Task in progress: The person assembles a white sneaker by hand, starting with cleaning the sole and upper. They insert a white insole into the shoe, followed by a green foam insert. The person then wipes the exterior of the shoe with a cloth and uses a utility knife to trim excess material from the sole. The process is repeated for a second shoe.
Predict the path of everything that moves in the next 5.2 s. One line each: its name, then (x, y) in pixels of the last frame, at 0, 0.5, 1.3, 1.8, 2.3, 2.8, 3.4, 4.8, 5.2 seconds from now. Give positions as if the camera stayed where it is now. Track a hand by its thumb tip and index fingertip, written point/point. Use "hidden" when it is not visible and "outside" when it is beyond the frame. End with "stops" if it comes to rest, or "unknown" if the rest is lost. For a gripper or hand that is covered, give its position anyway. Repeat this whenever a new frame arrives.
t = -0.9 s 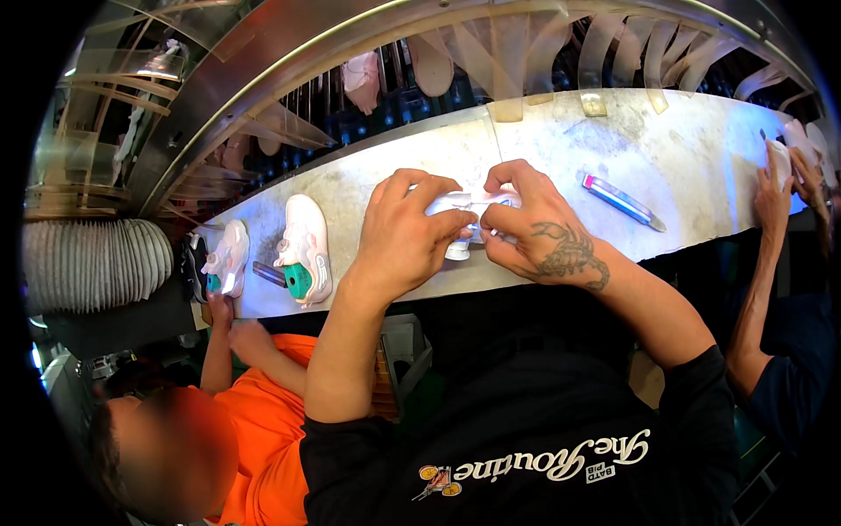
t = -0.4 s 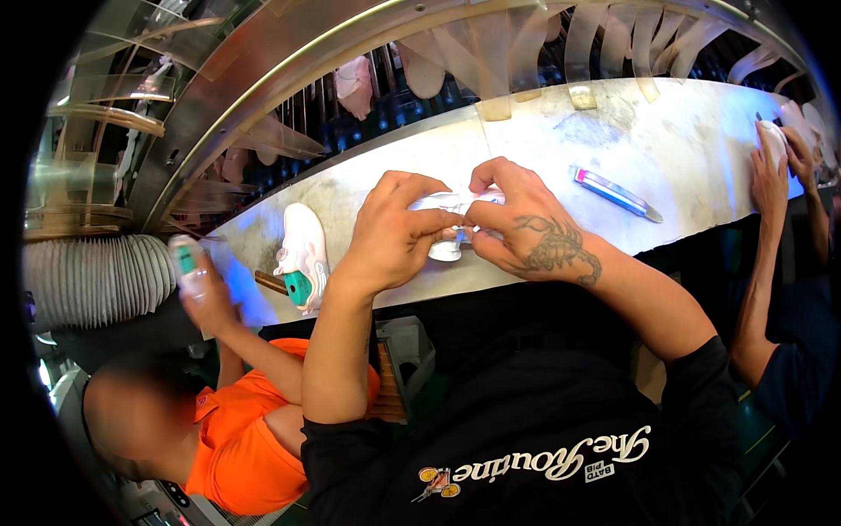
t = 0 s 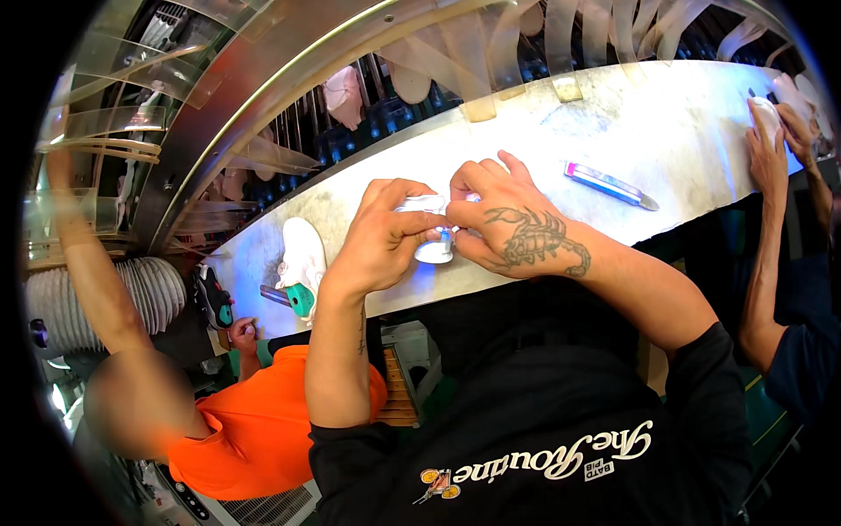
left hand: (434, 236)/(445, 220) (432, 237)/(444, 221) (439, 233)/(440, 218) (439, 244)/(438, 233) (445, 238)/(446, 232) (444, 232)/(446, 223) (440, 237)/(442, 222) (441, 240)/(445, 232) (432, 249)/(441, 244)
right hand: (463, 237)/(458, 223) (461, 243)/(454, 223) (468, 239)/(469, 225) (465, 241)/(469, 231) (473, 235)/(474, 229) (471, 225)/(471, 220) (466, 231)/(465, 220) (460, 250)/(469, 237) (477, 280)/(483, 265)

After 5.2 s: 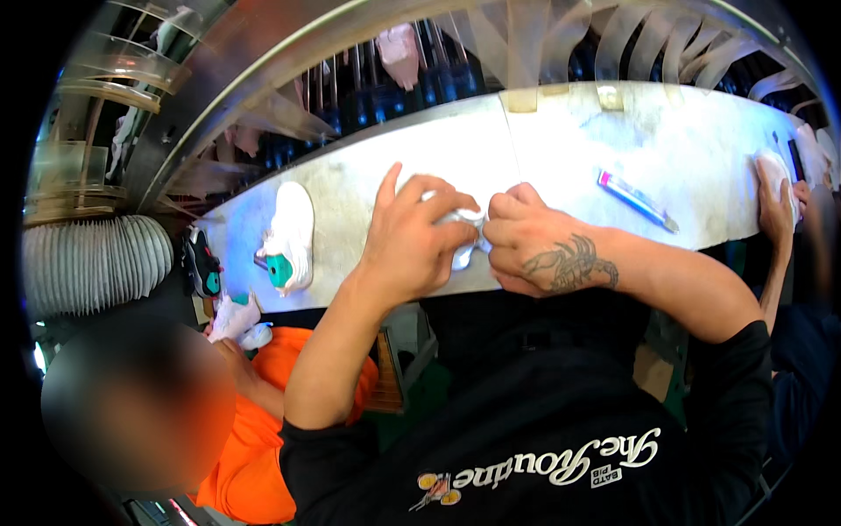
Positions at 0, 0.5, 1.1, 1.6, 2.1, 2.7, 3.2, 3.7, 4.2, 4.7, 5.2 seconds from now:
white sneaker with partly detached sole: (469, 225) (476, 211) (471, 211) (471, 223) (482, 225) (492, 221) (487, 231) (480, 236) (477, 237) (482, 238) (469, 233)
left hand: (455, 239)/(467, 235) (459, 224)/(472, 210) (465, 228)/(470, 211) (483, 251)/(483, 239) (485, 274)/(492, 261) (487, 257)/(485, 247) (489, 263)/(487, 254) (464, 273)/(457, 260) (458, 278)/(433, 251) (490, 255)/(454, 228) (458, 229)/(445, 210)
right hand: (499, 278)/(506, 263) (502, 240)/(500, 226) (503, 234)/(499, 220) (512, 249)/(504, 236) (514, 271)/(507, 260) (515, 271)/(514, 256) (518, 276)/(518, 264) (503, 289)/(503, 278) (501, 282)/(500, 238) (496, 276)/(510, 209) (501, 278)/(511, 213)

